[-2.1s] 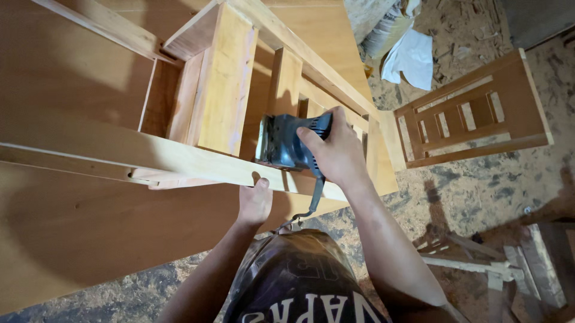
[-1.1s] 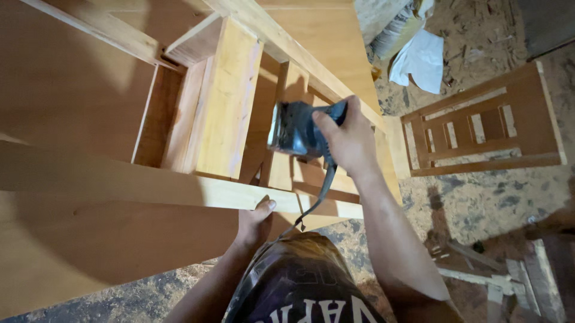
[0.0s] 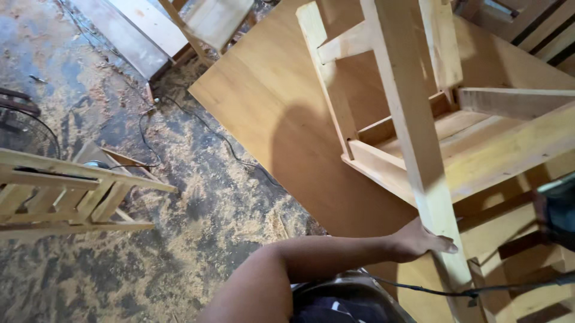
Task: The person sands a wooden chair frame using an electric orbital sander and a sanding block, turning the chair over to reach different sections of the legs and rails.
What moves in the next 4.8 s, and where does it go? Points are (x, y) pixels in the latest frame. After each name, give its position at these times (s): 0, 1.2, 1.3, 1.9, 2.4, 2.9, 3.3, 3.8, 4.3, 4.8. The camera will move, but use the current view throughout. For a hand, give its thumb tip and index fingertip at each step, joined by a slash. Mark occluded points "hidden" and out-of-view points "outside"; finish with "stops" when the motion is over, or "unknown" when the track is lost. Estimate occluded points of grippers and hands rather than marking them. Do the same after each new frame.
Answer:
blue electric palm sander: hidden (552, 263) (562, 252) (554, 230) (505, 206) (524, 207) (498, 225) (556, 236) (503, 175) (557, 153)
unfinished pale wooden chair: (467, 153) (462, 179) (470, 179) (471, 177) (465, 172) (469, 172) (467, 168) (471, 162) (480, 152) (472, 152)
left hand: (452, 249)/(455, 232) (430, 268)/(428, 260) (429, 269)/(434, 255) (453, 262)/(447, 250) (452, 260)/(449, 257) (452, 264)/(444, 257) (444, 257)/(435, 252) (437, 246)/(436, 239) (403, 161)/(392, 132) (410, 160)/(402, 142)

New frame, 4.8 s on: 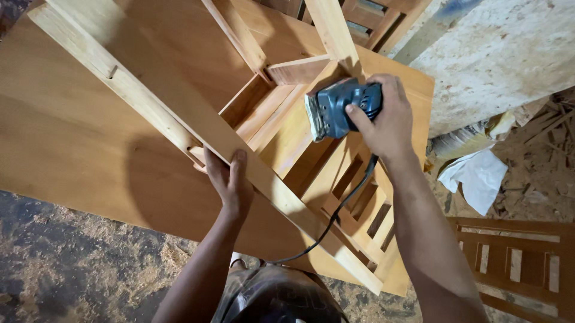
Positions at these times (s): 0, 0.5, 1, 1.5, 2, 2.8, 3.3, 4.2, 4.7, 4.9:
blue electric palm sander: (341, 109) (327, 114) (309, 143) (328, 139) (347, 112) (350, 106) (318, 144) (313, 160) (316, 162) (320, 156)
unfinished pale wooden chair: (287, 126) (280, 123) (288, 118) (296, 116) (296, 124) (299, 123) (299, 118) (300, 122) (304, 122) (306, 122)
left hand: (240, 153)/(226, 136) (244, 159)/(232, 144) (254, 159)/(241, 142) (255, 160)/(241, 140) (255, 161)/(242, 143) (257, 161)/(241, 143) (256, 157)/(243, 142) (249, 159)/(238, 145) stops
right hand: (348, 108)/(369, 84) (336, 116)/(354, 89) (320, 153)/(338, 124) (340, 137)/(362, 116) (368, 104)/(381, 94) (375, 91)/(387, 90) (346, 137)/(355, 131) (343, 151)/(352, 150) (347, 154)/(354, 151) (351, 150)/(358, 148)

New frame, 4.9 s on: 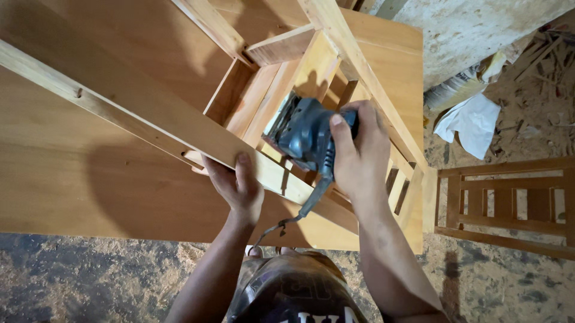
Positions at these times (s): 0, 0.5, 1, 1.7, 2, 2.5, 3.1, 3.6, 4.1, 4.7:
blue electric palm sander: (307, 134) (304, 136) (317, 108) (322, 94) (303, 129) (312, 127) (311, 134) (296, 135) (309, 137) (332, 76)
left hand: (239, 155)/(221, 139) (239, 154)/(223, 139) (240, 156)/(221, 141) (238, 154)/(222, 141) (239, 153)/(221, 140) (241, 154)/(225, 140) (241, 155)/(225, 141) (241, 155)/(224, 140) (238, 162)/(217, 145) (233, 166)/(210, 150)
right hand: (336, 120)/(344, 116) (334, 121)/(342, 116) (348, 88)/(355, 86) (351, 71)/(360, 72) (332, 114)/(342, 107) (339, 118)/(346, 113) (342, 123)/(347, 122) (328, 126)/(338, 120) (336, 126)/(347, 119) (345, 77)/(368, 52)

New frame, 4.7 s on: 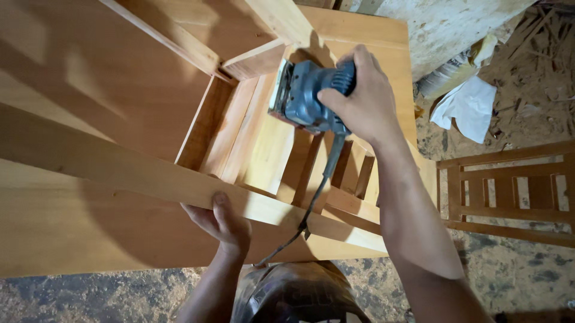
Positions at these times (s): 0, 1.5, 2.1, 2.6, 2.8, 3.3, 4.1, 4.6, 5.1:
blue electric palm sander: (310, 95) (310, 70) (317, 74) (304, 63) (312, 77) (317, 82) (290, 126) (277, 127) (384, 198)
unfinished pale wooden chair: (265, 130) (266, 122) (267, 120) (265, 122) (267, 122) (265, 121) (256, 120) (249, 130) (272, 127)
left hand: (217, 196)/(193, 181) (218, 178)/(197, 165) (219, 176)/(195, 162) (222, 175)/(199, 159) (220, 176)/(195, 161) (218, 179)/(194, 162) (225, 173)/(206, 161) (215, 177)/(183, 155) (205, 224)/(201, 212)
right hand: (323, 95)/(345, 66) (323, 51)/(345, 43) (332, 57)/(353, 50) (317, 41)/(340, 31) (324, 64)/(349, 53) (327, 72)/(352, 56) (300, 116)/(323, 94) (287, 113)/(314, 96) (397, 209)/(444, 188)

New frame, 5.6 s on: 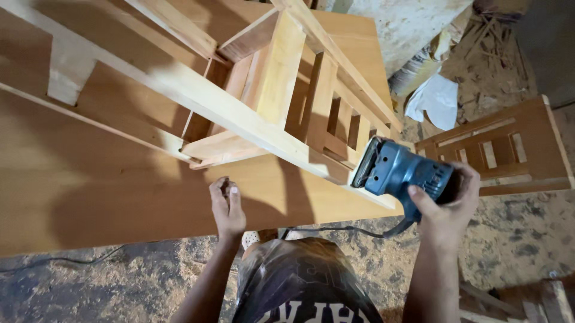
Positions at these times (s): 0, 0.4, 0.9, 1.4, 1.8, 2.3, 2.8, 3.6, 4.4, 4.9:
blue electric palm sander: (402, 173) (391, 176) (261, 204) (193, 217) (161, 207) (152, 205) (158, 204) (158, 202) (162, 205) (168, 205)
left hand: (233, 189)/(228, 179) (298, 224)/(295, 213) (279, 216)/(270, 201) (224, 229)/(208, 219) (184, 221)/(168, 210) (170, 219)/(156, 205) (174, 219)/(157, 206) (174, 217)/(158, 206) (171, 221)/(152, 206) (175, 223)/(155, 206)
right hand: (415, 185)/(449, 166) (404, 191)/(433, 165) (284, 214)/(285, 183) (230, 220)/(210, 195) (194, 212)/(186, 191) (140, 240)/(135, 198) (144, 243)/(136, 202) (146, 255)/(134, 216) (152, 259)/(140, 214) (150, 252)/(135, 207)

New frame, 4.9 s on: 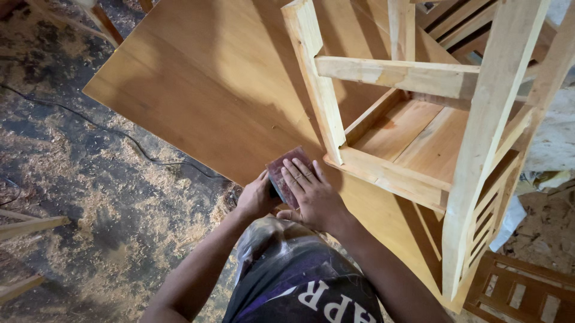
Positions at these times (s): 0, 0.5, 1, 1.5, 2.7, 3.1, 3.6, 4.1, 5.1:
blue electric palm sander: (291, 177) (299, 180) (328, 190) (336, 195) (326, 192) (328, 195) (325, 197) (320, 188) (234, 88)
left hand: (287, 196)/(279, 169) (291, 192)/(287, 166) (313, 194)/(316, 156) (318, 202)/(324, 157) (312, 201)/(315, 164) (307, 199)/(313, 164) (310, 204)/(313, 164) (297, 195)/(301, 167) (248, 110)/(226, 101)
right hand: (277, 218)/(284, 168) (293, 220)/(303, 172) (310, 235)/(334, 179) (318, 248)/(336, 197) (317, 229)/(345, 188) (314, 211)/(364, 160) (321, 206)/(364, 160) (335, 202)/(349, 155) (343, 223)/(350, 207)

